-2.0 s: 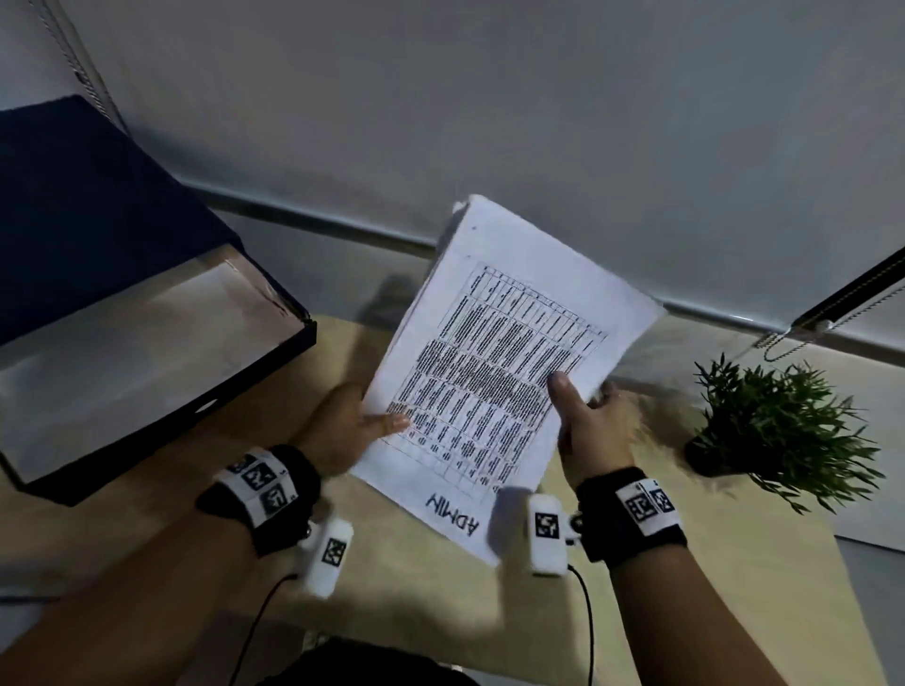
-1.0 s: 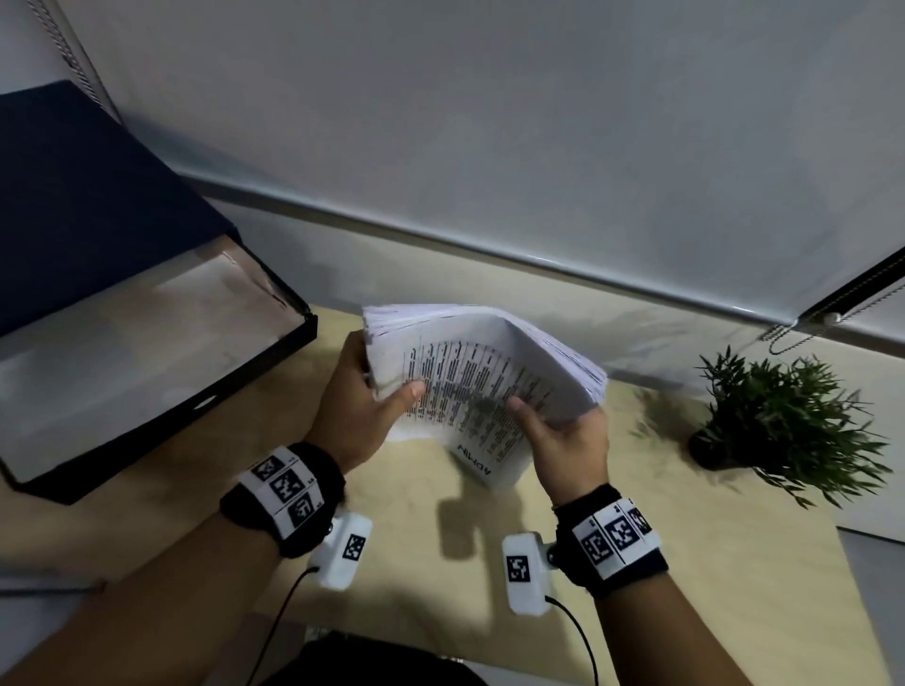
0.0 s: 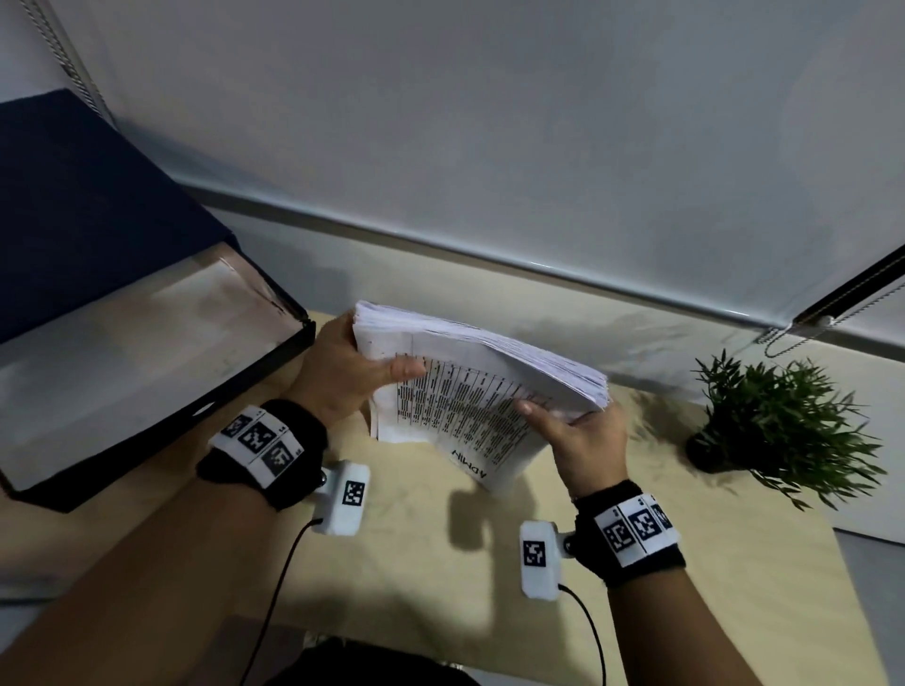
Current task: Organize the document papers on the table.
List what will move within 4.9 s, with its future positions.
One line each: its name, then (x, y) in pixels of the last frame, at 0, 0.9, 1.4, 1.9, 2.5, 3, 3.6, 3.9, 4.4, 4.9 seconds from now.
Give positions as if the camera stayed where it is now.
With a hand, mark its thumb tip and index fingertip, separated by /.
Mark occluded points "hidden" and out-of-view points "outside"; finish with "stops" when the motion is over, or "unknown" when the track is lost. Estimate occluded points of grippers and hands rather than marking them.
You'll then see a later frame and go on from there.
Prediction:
stack of printed papers marked ADMIN: (475, 389) (477, 381) (456, 376) (481, 354) (454, 398) (434, 471) (460, 405) (446, 434) (432, 471) (435, 467)
left hand: (426, 369)/(412, 332) (434, 376)/(418, 348) (426, 326)/(421, 306) (381, 375)/(373, 374) (361, 399)/(356, 378) (347, 439)/(325, 435) (351, 418)/(342, 412) (347, 411)/(337, 405) (332, 449)/(324, 449) (336, 450)/(319, 447)
right hand: (518, 408)/(538, 375) (510, 401)/(520, 390) (543, 412)/(572, 415) (557, 401)/(573, 389) (538, 434)/(540, 437) (517, 469)/(522, 465) (540, 458)/(539, 457) (549, 452)/(559, 432) (530, 483)/(539, 462) (526, 468)/(543, 438)

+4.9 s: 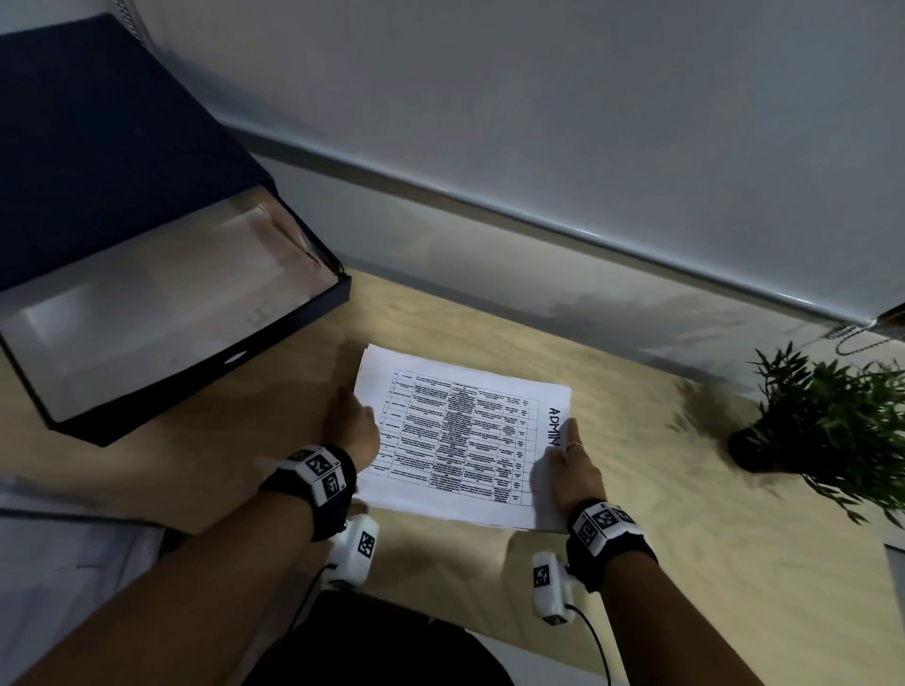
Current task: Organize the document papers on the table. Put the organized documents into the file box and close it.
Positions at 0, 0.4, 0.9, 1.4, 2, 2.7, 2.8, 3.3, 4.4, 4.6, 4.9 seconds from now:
stack of printed papers marked ADMIN: (461, 437) (459, 435) (460, 440) (474, 425) (438, 435) (437, 433) (435, 431) (498, 279) (409, 319) (337, 364) (257, 407)
left hand: (364, 410)/(348, 406) (364, 396)/(353, 374) (358, 405)/(345, 394) (370, 406)/(361, 407) (393, 422)/(367, 418) (374, 409)/(365, 422) (368, 409)/(360, 423) (390, 334)/(381, 325) (308, 322)/(303, 308) (226, 372)/(240, 371) (105, 439)/(127, 456)
right hand: (555, 447)/(576, 418) (553, 447)/(571, 415) (547, 447)/(553, 448) (557, 452)/(554, 447) (529, 461)/(532, 450) (492, 440)/(502, 449) (489, 434)/(499, 441) (541, 372)/(544, 363) (500, 308)/(503, 285) (430, 341)/(400, 315) (396, 380)/(377, 340)

